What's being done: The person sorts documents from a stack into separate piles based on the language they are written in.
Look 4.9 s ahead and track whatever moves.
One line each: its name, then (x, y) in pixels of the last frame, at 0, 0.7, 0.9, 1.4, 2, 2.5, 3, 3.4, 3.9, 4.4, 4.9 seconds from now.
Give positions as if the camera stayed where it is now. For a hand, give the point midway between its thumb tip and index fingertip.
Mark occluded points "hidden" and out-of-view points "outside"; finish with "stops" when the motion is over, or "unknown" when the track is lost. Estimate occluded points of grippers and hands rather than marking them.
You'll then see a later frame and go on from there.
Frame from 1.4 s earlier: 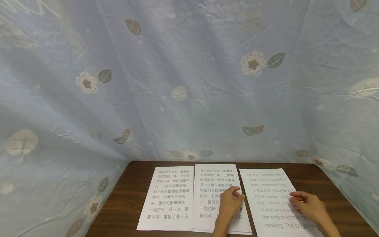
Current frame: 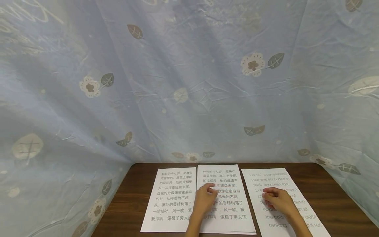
white sheet with Chinese text: (223, 196) (223, 196) (223, 196) (223, 196) (222, 196) (222, 196) (222, 195) (222, 194) (220, 194) (212, 193) (201, 193)
left hand: (216, 187) (203, 186) (201, 185) (198, 186) (198, 189) (199, 189) (200, 188) (199, 188) (196, 186) (188, 187) (178, 188)
right hand: (261, 192) (247, 191) (245, 191) (245, 191) (244, 192) (243, 191) (243, 190) (243, 190) (242, 189) (234, 189) (223, 189)

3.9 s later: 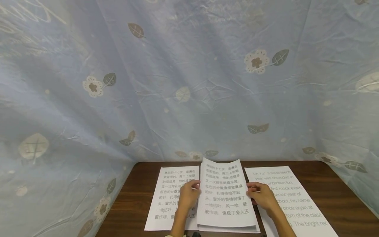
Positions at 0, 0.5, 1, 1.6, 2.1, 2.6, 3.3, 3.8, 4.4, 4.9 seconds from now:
white sheet with Chinese text: (224, 192) (216, 192) (205, 192) (193, 193) (185, 194) (177, 194) (175, 194) stops
left hand: (199, 185) (192, 186) (181, 187) (171, 189) (162, 189) (155, 191) (152, 191) (154, 192) (151, 192) (151, 189)
right hand: (245, 188) (237, 188) (226, 187) (215, 188) (206, 188) (199, 189) (196, 189) (196, 190) (194, 192) (194, 193)

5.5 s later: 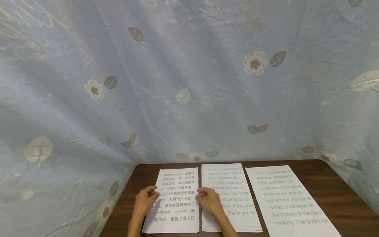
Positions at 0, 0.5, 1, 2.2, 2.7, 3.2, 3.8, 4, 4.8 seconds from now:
left hand: (158, 190) (171, 189) (181, 188) (200, 186) (203, 185) stops
right hand: (196, 193) (200, 193) (211, 190) (241, 188) (247, 188) stops

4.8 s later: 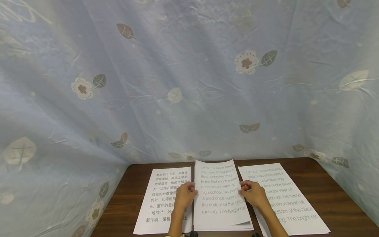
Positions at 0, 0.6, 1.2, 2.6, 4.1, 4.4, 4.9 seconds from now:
white sheet with English text: (219, 191) (218, 190) (220, 190) (244, 190) (269, 194) (274, 194) (277, 195)
left hand: (196, 187) (195, 185) (197, 185) (218, 186) (244, 188) (247, 189) (251, 190)
right hand: (239, 187) (238, 186) (240, 185) (266, 185) (291, 189) (296, 189) (299, 190)

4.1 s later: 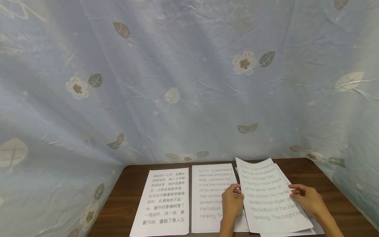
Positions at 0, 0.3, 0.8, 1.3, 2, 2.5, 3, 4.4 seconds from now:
white sheet with English text: (267, 195) (272, 195) stops
left hand: (241, 189) (245, 189) (249, 191) (248, 191) (244, 189) (233, 189) (226, 189) (195, 186)
right hand: (288, 190) (293, 190) (296, 191) (295, 192) (291, 190) (281, 188) (273, 189) (247, 184)

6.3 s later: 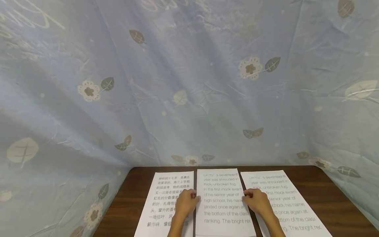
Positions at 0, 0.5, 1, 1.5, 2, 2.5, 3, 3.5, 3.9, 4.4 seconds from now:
white sheet with English text: (222, 199) (221, 199) (221, 197) (222, 196) (224, 196) (233, 198) (241, 198) (249, 200) (256, 201) (265, 202)
left hand: (198, 194) (197, 192) (197, 191) (196, 190) (199, 190) (207, 189) (215, 191) (222, 192) (228, 193) (237, 196)
right hand: (242, 195) (241, 193) (241, 191) (243, 190) (246, 190) (254, 190) (264, 191) (272, 192) (278, 193) (287, 195)

